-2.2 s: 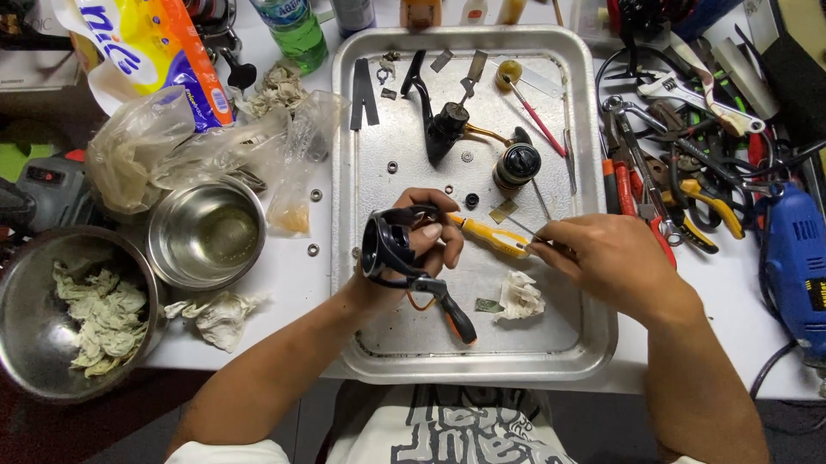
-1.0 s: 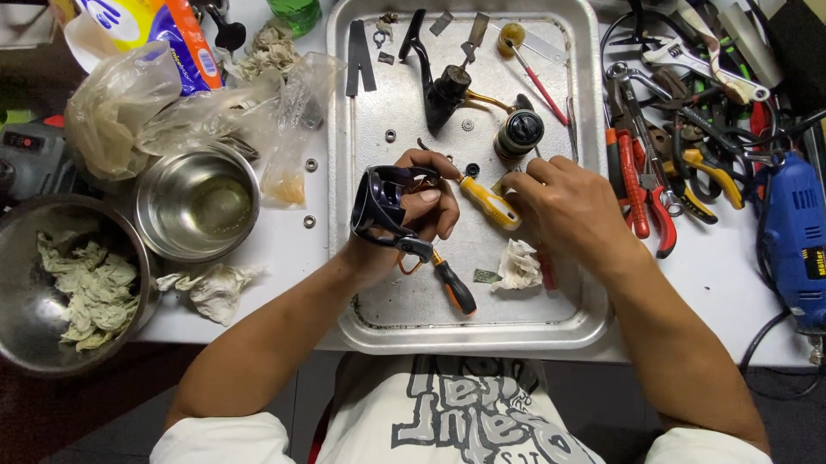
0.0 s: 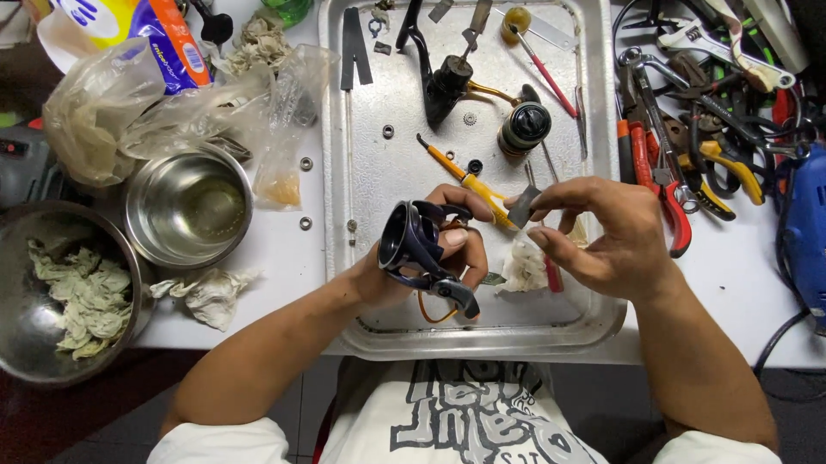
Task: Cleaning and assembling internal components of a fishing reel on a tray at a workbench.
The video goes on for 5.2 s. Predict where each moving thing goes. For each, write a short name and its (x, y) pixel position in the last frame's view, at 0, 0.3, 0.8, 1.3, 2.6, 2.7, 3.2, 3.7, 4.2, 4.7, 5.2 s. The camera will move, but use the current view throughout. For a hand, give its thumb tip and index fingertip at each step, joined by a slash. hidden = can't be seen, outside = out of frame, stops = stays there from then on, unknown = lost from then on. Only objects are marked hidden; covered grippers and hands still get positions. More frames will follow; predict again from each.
dark reel rotor with gold bail wire: (421, 251) (422, 251) (414, 230) (424, 252) (490, 280) (465, 280) (448, 269) (470, 258) (468, 258) (459, 235) (450, 234)
small green-backed sandpaper piece: (493, 278) (493, 278) (502, 280) (515, 282) hidden hidden hidden (513, 228) (521, 224) (529, 220) (502, 228)
left hand: (464, 236)/(492, 215) (463, 234)/(491, 216) (451, 204)/(479, 191) (454, 201)/(481, 191) (463, 245)/(506, 197) (461, 243)/(507, 201) (467, 267)/(510, 182) (494, 288)/(490, 208) (499, 289)/(490, 211) (485, 268)/(470, 185) (473, 270)/(466, 178)
right hand: (531, 228)/(538, 205) (530, 200)/(525, 174) (488, 282)/(489, 264) (520, 297)/(516, 317) (500, 242)/(517, 224) (498, 244)/(517, 223) (493, 239)/(488, 219) (516, 229)/(507, 202) (519, 228)/(542, 198) (544, 206)/(549, 191) (519, 226)/(519, 185)

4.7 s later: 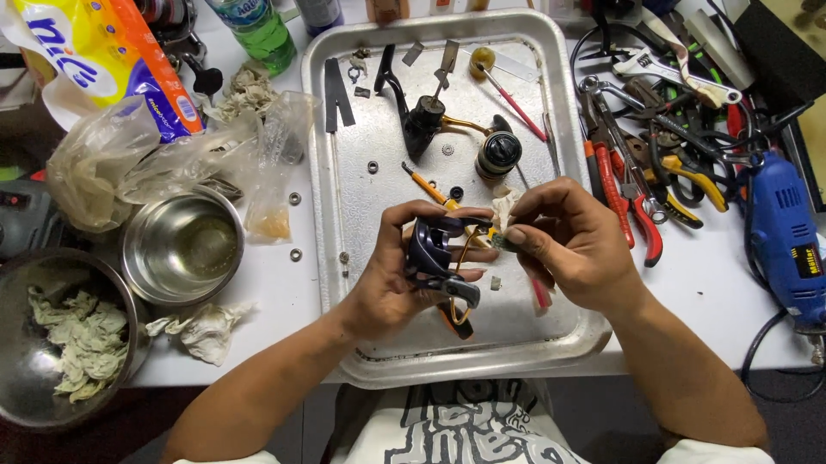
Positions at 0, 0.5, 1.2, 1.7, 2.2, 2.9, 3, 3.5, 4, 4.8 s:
dark reel rotor with gold bail wire: (436, 258) (427, 257) (434, 266) (453, 286) (457, 292) (461, 292) (465, 292) (463, 292) (464, 289) (460, 286)
small green-backed sandpaper piece: (503, 240) (480, 249) (498, 248) (482, 253) (488, 258) (488, 256) hidden hidden hidden (484, 250)
left hand: (462, 287)/(443, 211) (449, 290)/(439, 205) (459, 296)/(440, 212) (489, 316)/(467, 253) (497, 323)/(477, 267) (497, 320)/(481, 266) (495, 322)/(480, 269) (493, 322)/(481, 265) (489, 320)/(480, 266) (490, 312)/(477, 255)
right hand: (516, 226)/(520, 212) (495, 246)/(492, 208) (514, 249)/(513, 240) (493, 249)/(492, 243) (495, 251)/(483, 242) (498, 252)/(491, 243) (496, 252)/(485, 239) (501, 250)/(484, 242) (493, 249)/(481, 243) (495, 247)/(480, 244)

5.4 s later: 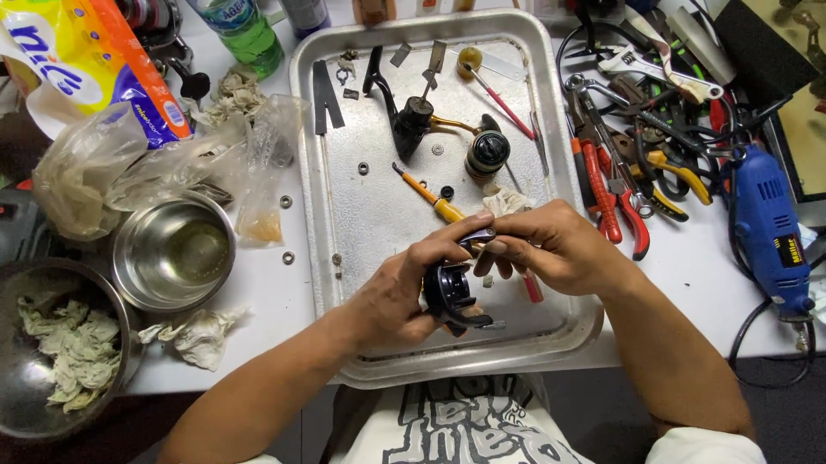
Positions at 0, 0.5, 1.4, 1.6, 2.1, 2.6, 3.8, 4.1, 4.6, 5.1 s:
dark reel rotor with gold bail wire: (454, 284) (454, 285) (452, 283) (452, 282) (454, 288) (454, 292) (455, 297) (425, 264) (439, 265) (451, 286)
small green-backed sandpaper piece: (475, 248) (475, 247) (473, 244) (472, 243) hidden hidden (487, 259) (509, 213) (481, 241) (478, 245)
left hand: (483, 312)/(471, 255) (482, 310)/(470, 257) (484, 307)/(473, 251) (484, 307)/(472, 251) (484, 312)/(473, 258) (484, 322)/(472, 264) (477, 318)/(475, 267) (454, 296)/(441, 222) (464, 291)/(451, 221) (480, 315)/(472, 255)
right hand: (490, 238)/(468, 243) (482, 239)/(467, 246) (477, 240)/(471, 248) (482, 239)/(468, 239) (484, 247)/(467, 249) (489, 250)/(467, 247) (492, 252)/(482, 267) (520, 214)/(493, 203) (490, 240)/(491, 240) (481, 250)/(478, 243)

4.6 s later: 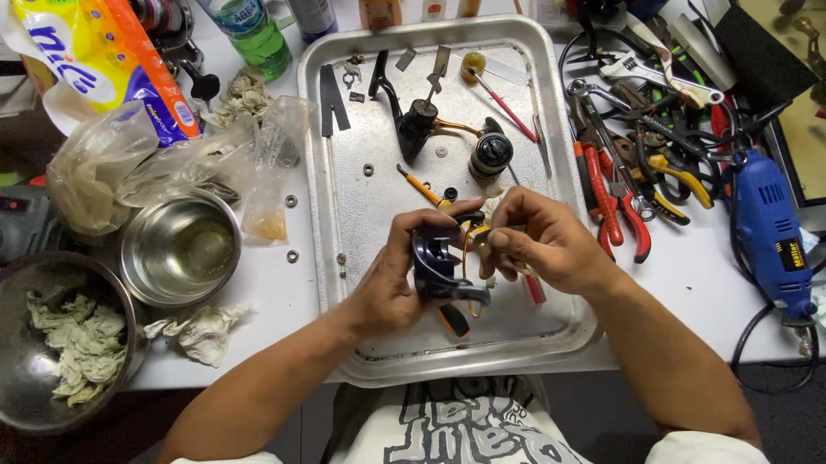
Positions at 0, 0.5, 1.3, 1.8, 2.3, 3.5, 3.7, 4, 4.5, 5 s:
dark reel rotor with gold bail wire: (440, 260) (452, 281) (439, 275) (432, 272) (431, 271) (416, 235) (418, 232) (424, 244) (428, 256) (428, 256)
small green-backed sandpaper piece: (481, 238) (479, 242) (475, 248) (481, 242) (480, 249) hidden hidden (467, 266) (468, 276) (468, 275)
left hand: (464, 286)/(452, 217) (480, 309)/(472, 249) (463, 314)/(462, 233) (458, 308)/(457, 239) (441, 311)/(449, 238) (415, 233)/(448, 234) (432, 253)/(425, 177) (460, 286)/(423, 179) (467, 299)/(433, 234) (466, 293)/(432, 237)
right hand: (490, 237)/(492, 238) (481, 247)/(479, 240) (482, 252)/(460, 239) (485, 249)/(472, 261) (484, 251)/(479, 267) (470, 262)/(454, 247) (472, 267)/(457, 255) (473, 267)/(463, 275) (474, 284)/(474, 281) (473, 282)/(470, 282)

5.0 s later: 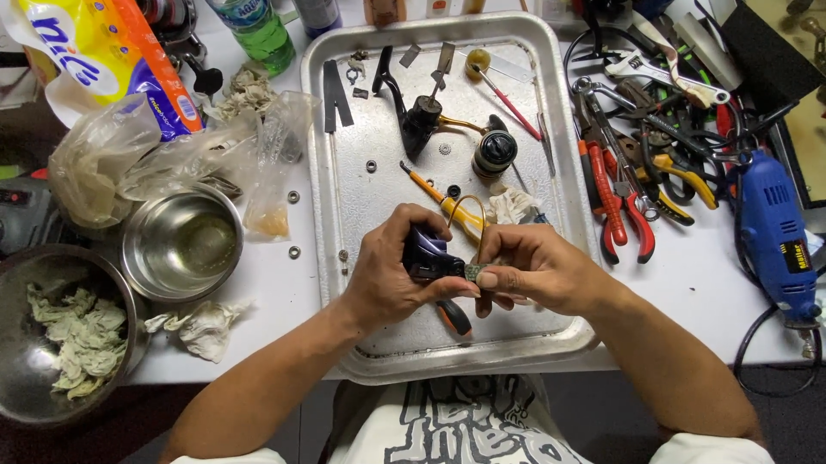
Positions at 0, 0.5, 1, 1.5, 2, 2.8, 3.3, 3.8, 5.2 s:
dark reel rotor with gold bail wire: (432, 254) (428, 253) (435, 261) (437, 261) (423, 247) (436, 254) (432, 249) (433, 250) (444, 219)
small green-backed sandpaper piece: (472, 273) (487, 227) (486, 284) (483, 286) (514, 237) (477, 268) (488, 260) (474, 268) (481, 227)
left hand: (470, 291)/(436, 234) (464, 289)/(430, 231) (471, 301)/(443, 242) (470, 300)/(449, 243) (452, 273)/(439, 229) (471, 294)/(444, 239) (467, 285)/(438, 234) (473, 287)/(441, 237) (485, 251)/(445, 185)
right hand: (477, 280)/(474, 280) (498, 250)/(480, 265) (489, 285)/(489, 297) (484, 284)/(484, 299) (526, 255)/(501, 208) (486, 270)/(482, 287) (502, 261)/(497, 274) (478, 270)/(476, 280) (486, 226)/(482, 243)

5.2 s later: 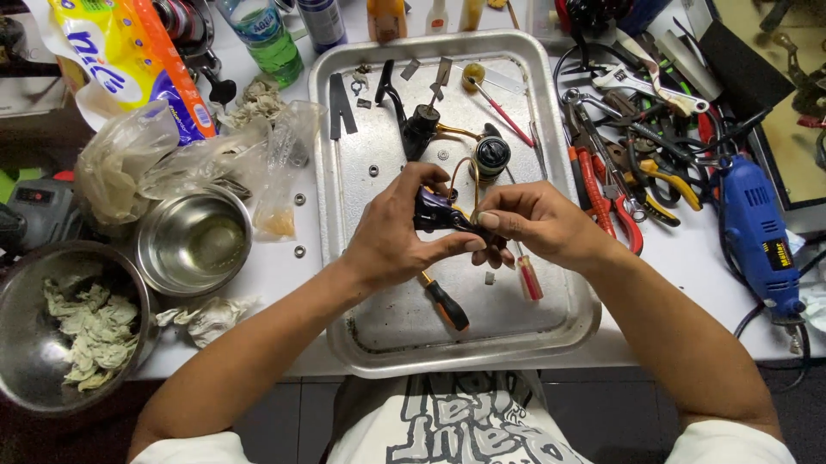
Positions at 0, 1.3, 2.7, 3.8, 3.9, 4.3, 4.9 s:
small green-backed sandpaper piece: (476, 220) (467, 223) (468, 236) (470, 230) (469, 227) (468, 225) (474, 221)
left hand: (479, 242)/(443, 183) (470, 243)/(434, 207) (471, 255)/(440, 208) (467, 248)/(447, 213) stops
right hand: (481, 219)/(477, 235) (470, 225)/(467, 240) (473, 236)/(472, 251) (473, 233)/(478, 250) (477, 228)/(478, 248) (475, 227)/(480, 247) (478, 221)/(477, 241)

